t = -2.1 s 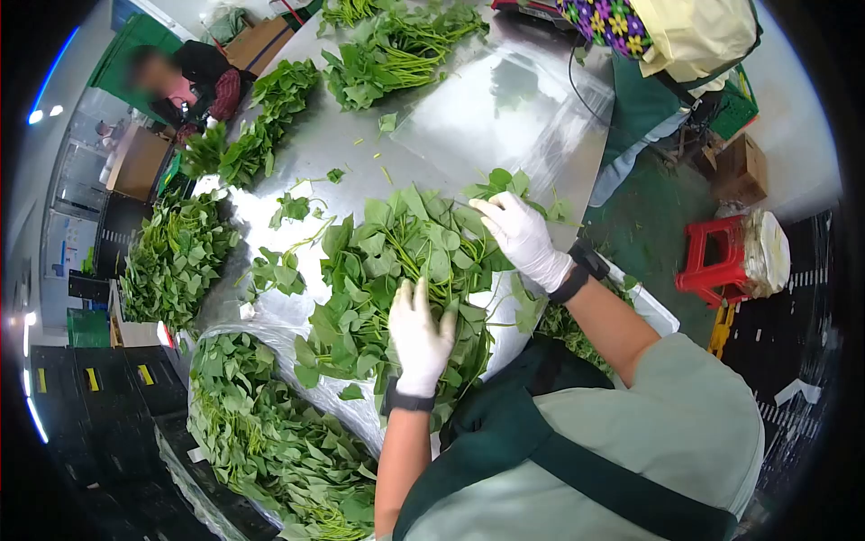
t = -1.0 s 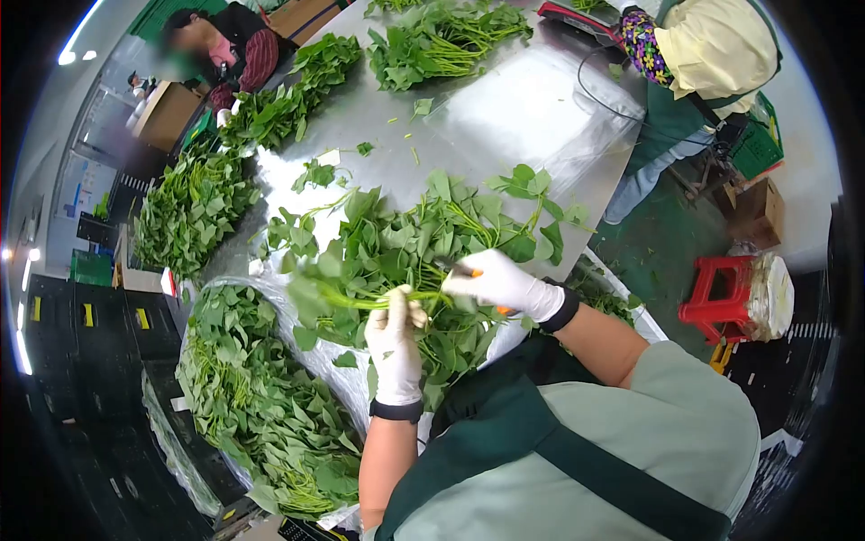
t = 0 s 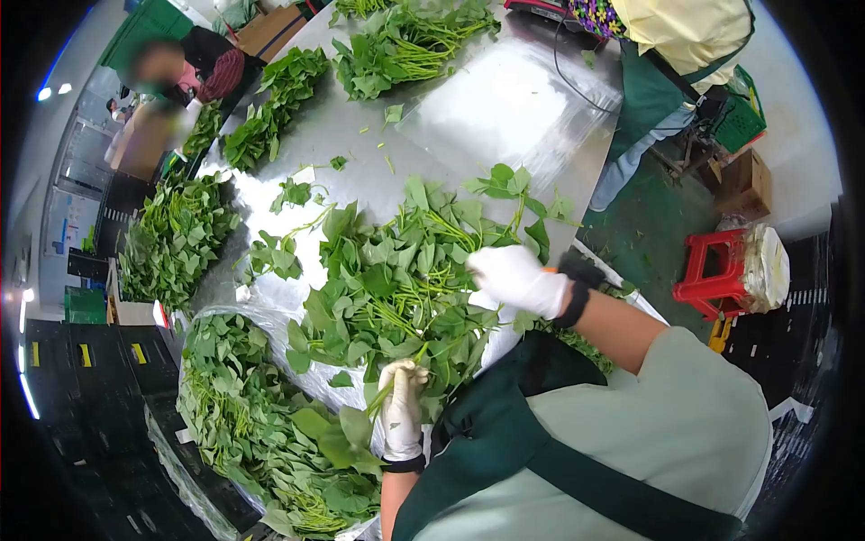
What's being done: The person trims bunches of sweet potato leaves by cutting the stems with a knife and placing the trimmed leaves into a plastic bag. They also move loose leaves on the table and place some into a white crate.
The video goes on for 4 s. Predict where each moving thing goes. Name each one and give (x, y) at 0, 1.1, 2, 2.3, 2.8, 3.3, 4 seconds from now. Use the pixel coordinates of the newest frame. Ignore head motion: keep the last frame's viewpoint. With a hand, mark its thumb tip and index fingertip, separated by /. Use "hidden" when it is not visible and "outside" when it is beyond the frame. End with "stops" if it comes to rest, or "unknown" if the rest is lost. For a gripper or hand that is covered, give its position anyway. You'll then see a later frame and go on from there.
orange utility knife: hidden (460, 317) (475, 316) (480, 324) (487, 334) (473, 326) hidden
sorted bunch of sweet potato leaves: (354, 422) (339, 322) (318, 367) (319, 376) (278, 424) (335, 370) (292, 392)
left hand: (401, 372)/(412, 370) (369, 329)/(383, 317) (362, 359)/(372, 347) (360, 364)/(371, 360) (307, 415)/(320, 411) (371, 366)/(381, 359) (364, 373)/(357, 369)
right hand: (477, 277)/(478, 267) (442, 324)/(440, 313) (428, 351)/(410, 342) (434, 339)/(419, 327) (437, 377)/(443, 362) (440, 346)/(445, 340) (463, 343)/(467, 341)

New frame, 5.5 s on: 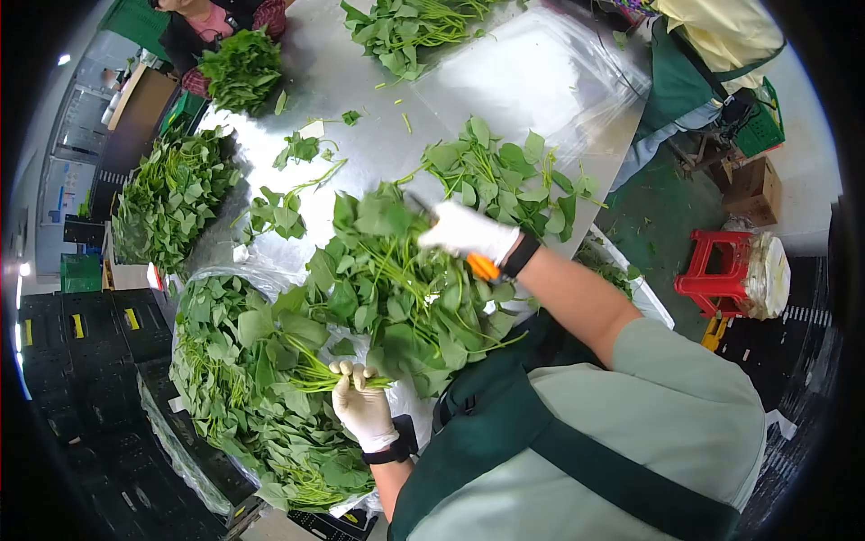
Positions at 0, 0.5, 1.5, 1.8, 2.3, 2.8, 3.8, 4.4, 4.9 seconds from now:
orange utility knife: (459, 245) (457, 258) (451, 288) (474, 258) (457, 286) (437, 317) (440, 291) (434, 313) (433, 337)
sorted bunch of sweet potato leaves: (295, 346) (309, 338) (313, 299) (280, 337) (297, 333) (312, 329) (291, 360) (327, 334) (298, 345)
left hand: (346, 381)/(336, 371) (354, 374)/(345, 362) (357, 319)/(369, 316) (318, 337)/(328, 327) (352, 341)/(353, 328) (373, 346)/(362, 335) (308, 402)/(315, 392) (350, 366)/(365, 355) (369, 343)/(372, 344)
right hand: (425, 245)/(436, 241) (418, 264)/(424, 253) (417, 303)/(408, 292) (456, 261)/(452, 250) (422, 316)/(412, 303) (409, 328)/(413, 321) (399, 290)/(402, 300) (414, 321)/(394, 314) (422, 339)/(410, 330)

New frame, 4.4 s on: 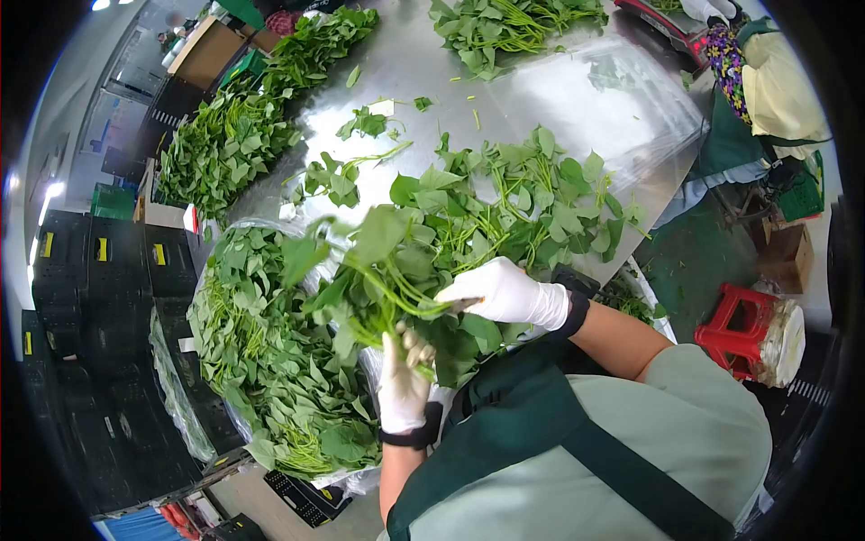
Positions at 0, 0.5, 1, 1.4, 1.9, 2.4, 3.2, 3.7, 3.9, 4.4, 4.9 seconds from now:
orange utility knife: (478, 300) (470, 324) (482, 316) (467, 333) (537, 258) (536, 265) (515, 284) (492, 300) (487, 291) (467, 300) (502, 284)
sorted bunch of sweet potato leaves: (368, 300) (339, 305) (329, 320) (358, 305) (321, 332) (333, 333) (343, 318) (346, 293) (353, 295) (362, 286) (304, 302)
left hand: (383, 336)/(401, 329) (410, 317)/(411, 318) (410, 331)/(403, 334) (398, 329)/(409, 318) (337, 359)/(350, 362) (355, 353)/(364, 347) (394, 329)/(396, 328) (424, 297)/(412, 299) (430, 298)/(423, 303) (417, 305)/(412, 303) (348, 320)/(361, 314)
right hand: (457, 304)/(440, 293) (460, 324)/(449, 313) (465, 318)/(463, 308) (437, 338)/(446, 337) (510, 264)/(511, 262) (502, 259)/(496, 269) (480, 269)/(474, 278) (458, 285)/(452, 292) (454, 277)/(446, 277) (449, 307)/(448, 295) (497, 288)/(489, 275)

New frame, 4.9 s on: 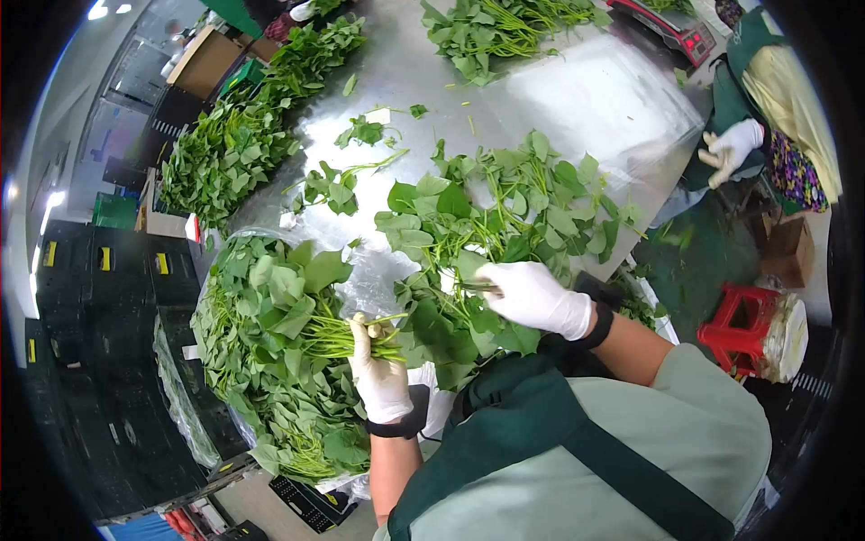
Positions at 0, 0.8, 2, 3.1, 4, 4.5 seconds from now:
orange utility knife: (497, 288) (515, 257) (501, 252) hidden (525, 183) (507, 251)
sorted bunch of sweet potato leaves: (304, 308) (329, 323) (387, 274) (654, 302) (335, 229) (395, 223)
heap of loose sweet potato leaves: (489, 243) (489, 243) (531, 261) (663, 371) hidden hidden
left hand: (347, 326)/(359, 320) (347, 351)/(357, 344) (437, 297)/(440, 289) (642, 373)/(646, 361) (402, 275)/(412, 282) (409, 263)/(404, 261)
right hand: (493, 292)/(484, 279) (472, 260)/(467, 257) (472, 247)/(468, 227) (684, 374)/(689, 361) (520, 175)/(516, 156) (429, 294)/(413, 256)

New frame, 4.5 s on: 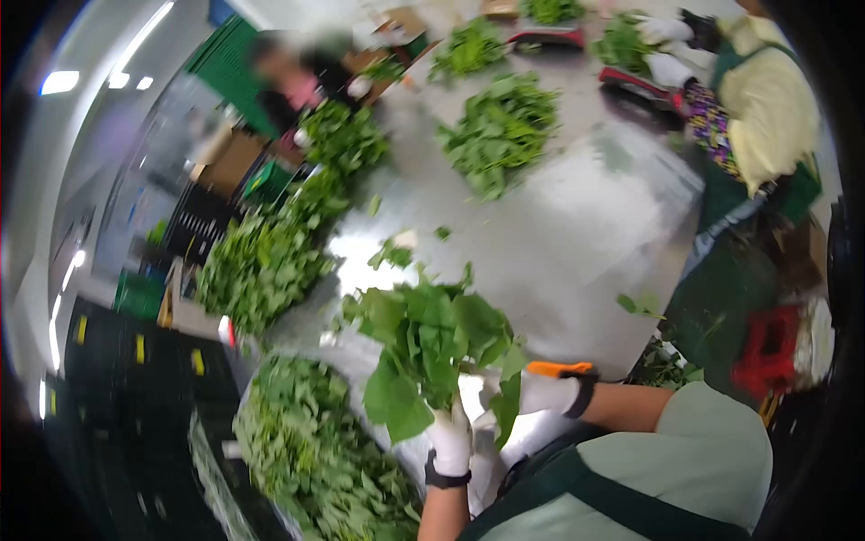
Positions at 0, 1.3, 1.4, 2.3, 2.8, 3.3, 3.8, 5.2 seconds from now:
orange utility knife: (538, 368) (547, 365) (547, 365) (547, 365) (547, 365) (547, 365) (528, 377) (487, 467)
sorted bunch of sweet potato leaves: (435, 352) (475, 148) (478, 145) (490, 148) stops
left hand: (452, 391)/(448, 389) (511, 393)/(495, 374) (511, 393)/(496, 373) (455, 530)/(433, 524) outside outside/(345, 539) outside outside
right hand: (474, 422)/(457, 389) (498, 134)/(499, 120) (501, 134)/(503, 129) outside outside (350, 531)/(329, 524) (527, 405)/(521, 387) outside/(350, 532)

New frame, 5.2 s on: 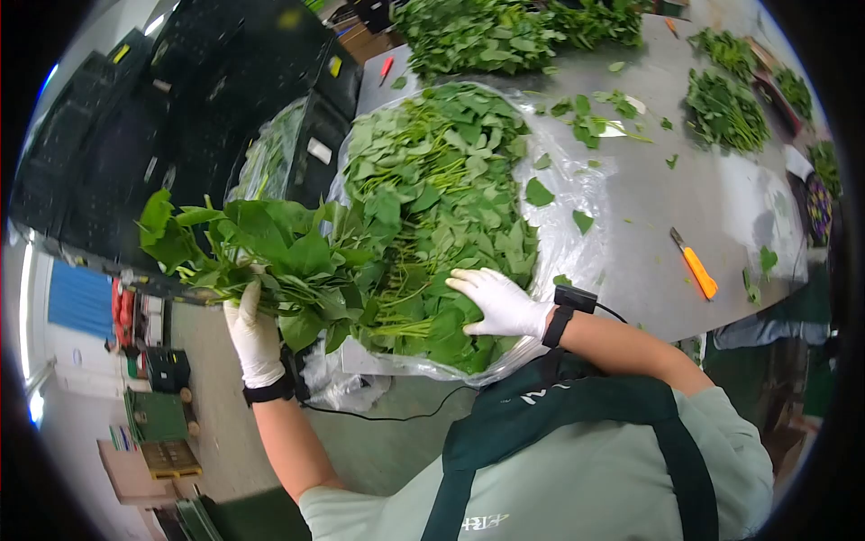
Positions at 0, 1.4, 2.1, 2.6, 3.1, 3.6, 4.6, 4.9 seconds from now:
orange utility knife: (695, 265) (698, 214) (539, 237) (384, 277) (418, 278) (395, 254) (678, 231) (697, 242)
small bunch of sweet potato leaves: (264, 257) (611, 185) stops
large bunch of sweet potato leaves: (432, 314) (432, 314) (445, 315) (461, 328) (503, 327) (492, 314) (575, 267) (574, 249)
left hand: (252, 285)/(245, 260) (569, 292)/(574, 263) (407, 348)/(399, 350) (427, 342)/(396, 343) (484, 347)/(435, 334) (467, 302)/(443, 293) (608, 312)/(625, 262) (620, 298)/(633, 263)
right hand: (467, 328)/(451, 281) (680, 237)/(681, 227) (534, 254)/(523, 244) (400, 274)/(392, 271) (449, 287)/(420, 285) (414, 262)/(403, 254) (658, 269)/(635, 229) (680, 274)/(655, 233)

